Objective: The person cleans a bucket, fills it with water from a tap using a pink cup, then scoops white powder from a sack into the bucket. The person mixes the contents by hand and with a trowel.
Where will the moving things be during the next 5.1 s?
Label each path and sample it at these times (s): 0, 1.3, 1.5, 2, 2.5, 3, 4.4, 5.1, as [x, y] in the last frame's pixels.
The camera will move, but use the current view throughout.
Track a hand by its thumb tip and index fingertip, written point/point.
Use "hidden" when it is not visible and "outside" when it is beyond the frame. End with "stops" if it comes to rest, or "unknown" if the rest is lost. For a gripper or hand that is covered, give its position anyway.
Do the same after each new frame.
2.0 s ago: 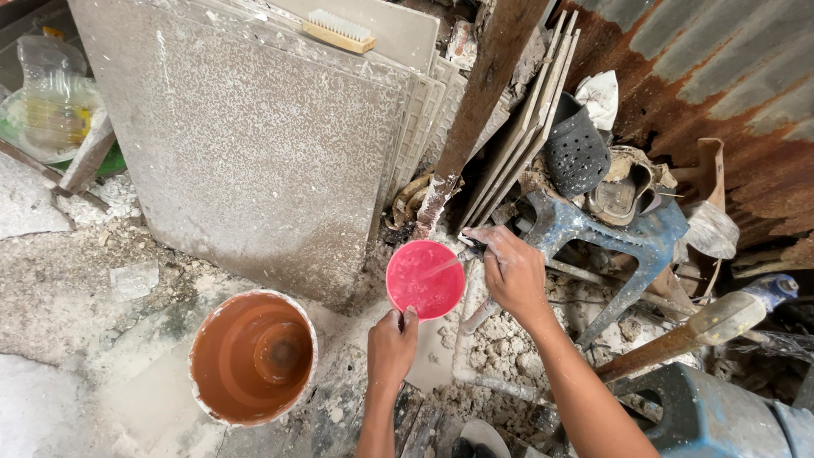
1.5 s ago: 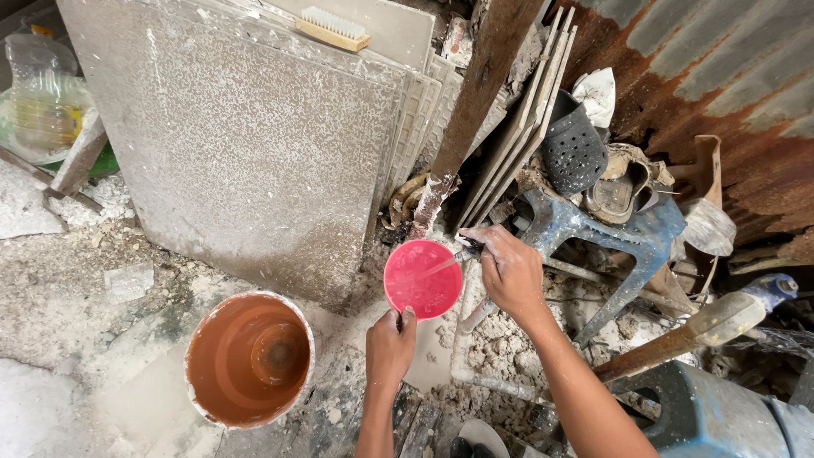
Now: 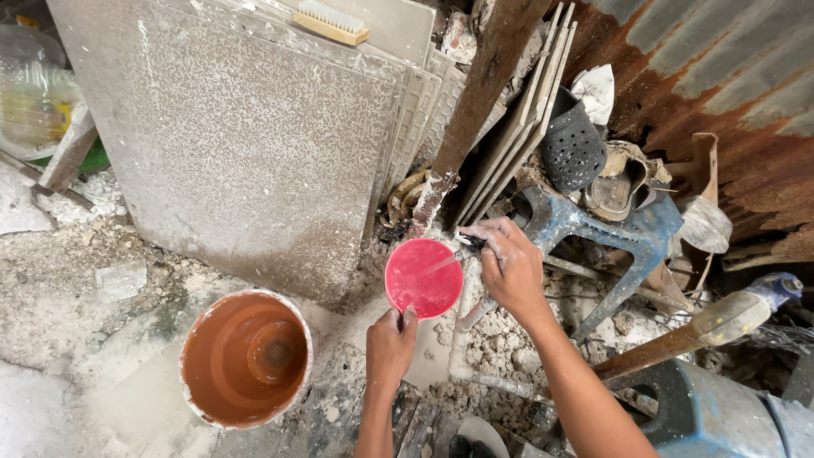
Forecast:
pink plastic cup with handle: [424, 279] [423, 277] [405, 283] [277, 337] [205, 395] [174, 384] [427, 268] [423, 266]
left hand: [411, 310]/[410, 329] [410, 312]/[405, 332] [391, 322]/[387, 341] [281, 376]/[281, 403] [231, 423]/[221, 446] [229, 406]/[211, 417] [428, 312]/[426, 314] [423, 308]/[422, 312]
right hand: [492, 248]/[467, 229] [513, 261]/[496, 274] [537, 244]/[522, 264] [351, 341]/[343, 337] [336, 344]/[328, 343] [350, 337]/[344, 334] [474, 235]/[490, 236] [497, 235]/[474, 222]

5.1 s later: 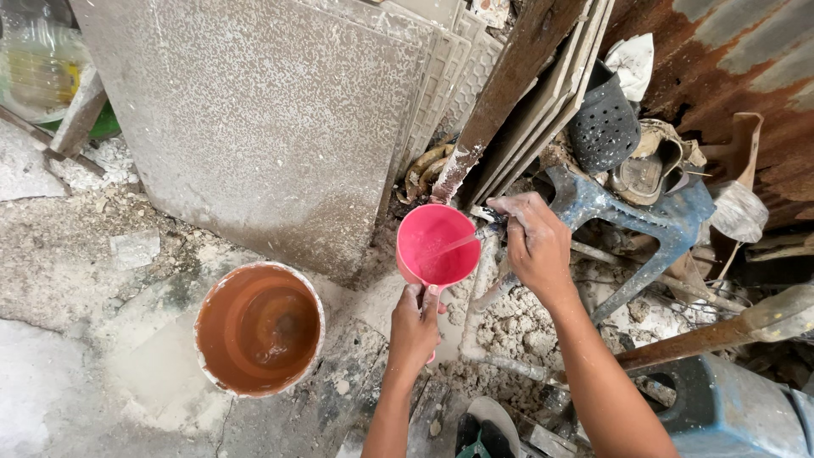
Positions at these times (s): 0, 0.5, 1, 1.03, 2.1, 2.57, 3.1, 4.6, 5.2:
pink plastic cup with handle: [438, 246] [440, 245] [437, 247] [436, 247] [439, 255] [430, 255] [429, 258] stops
left hand: [437, 288]/[435, 292] [431, 290]/[435, 292] [429, 293]/[432, 297] [428, 294]/[432, 296] [429, 299]/[431, 298] [421, 303]/[430, 301] [420, 294]/[424, 309] stops

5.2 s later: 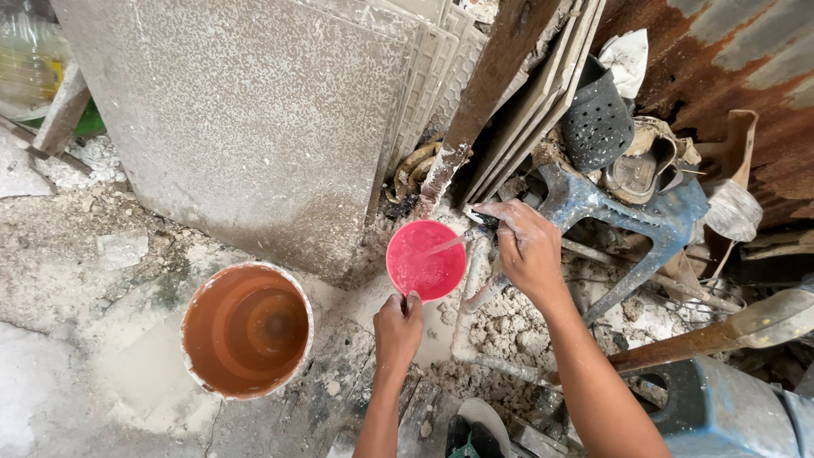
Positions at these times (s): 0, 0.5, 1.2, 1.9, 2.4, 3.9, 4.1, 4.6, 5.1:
pink plastic cup with handle: [426, 260] [423, 260] [427, 261] [427, 262] [428, 263] [425, 266] [390, 274] [228, 335] [174, 374]
left hand: [414, 295]/[414, 309] [412, 293]/[411, 311] [416, 295]/[416, 311] [417, 296]/[416, 314] [416, 296]/[413, 315] [412, 301]/[406, 322] [377, 314]/[373, 332] [246, 378]/[238, 395] [207, 401]/[196, 418]
right hand: [509, 224]/[483, 206] [508, 226]/[480, 206] [510, 228]/[482, 208] [511, 227]/[482, 207] [508, 226]/[480, 208] [522, 241]/[504, 254] [537, 243]/[522, 264] [349, 332]/[335, 324] [345, 338]/[331, 337]

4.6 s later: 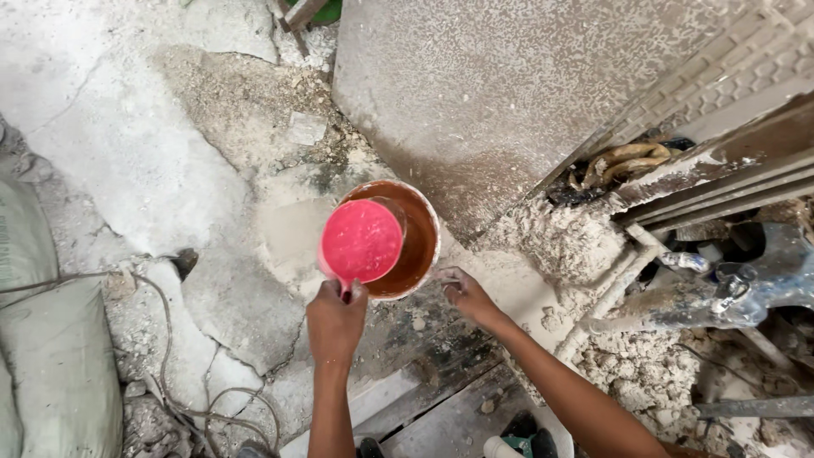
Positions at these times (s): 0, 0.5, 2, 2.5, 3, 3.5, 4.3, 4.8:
pink plastic cup with handle: [361, 240] [309, 250] [376, 227] [366, 223] [400, 221] [374, 221] [515, 235] [564, 50]
left hand: [361, 282]/[348, 292] [323, 284]/[310, 292] [388, 270]/[375, 269] [383, 271]/[368, 270] [404, 265]/[392, 269] [391, 270]/[376, 265] [488, 288]/[481, 275] [512, 146]/[521, 123]
right hand: [446, 288]/[436, 275] [441, 292]/[428, 284] [486, 291]/[475, 285] [486, 292]/[475, 286] [500, 288]/[488, 279] [501, 286]/[489, 278] [549, 303]/[546, 295] [537, 314]/[531, 308]

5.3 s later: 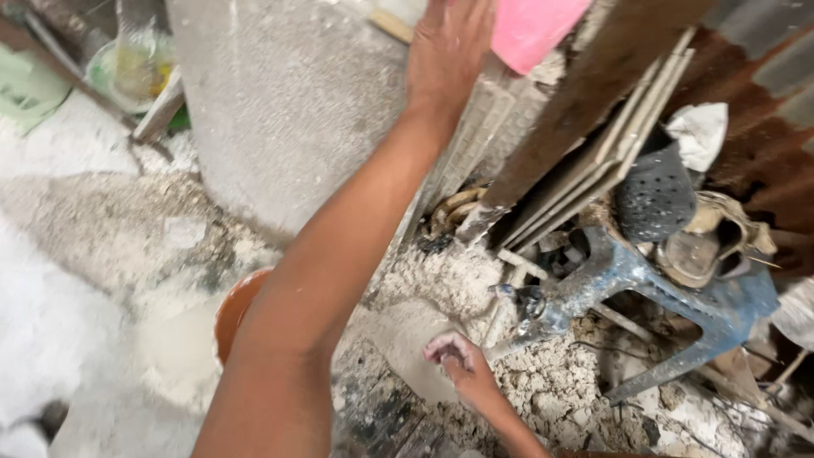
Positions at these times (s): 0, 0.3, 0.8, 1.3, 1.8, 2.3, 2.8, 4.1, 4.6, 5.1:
pink plastic cup with handle: [485, 70] [555, 31] [555, 31] [555, 31] hidden hidden hidden hidden hidden hidden
orange bucket: [248, 318] [248, 318] [237, 351] hidden hidden hidden outside outside outside outside
right hand: [441, 358]/[429, 353] [364, 320]/[372, 305] [341, 298]/[356, 307] outside unknown

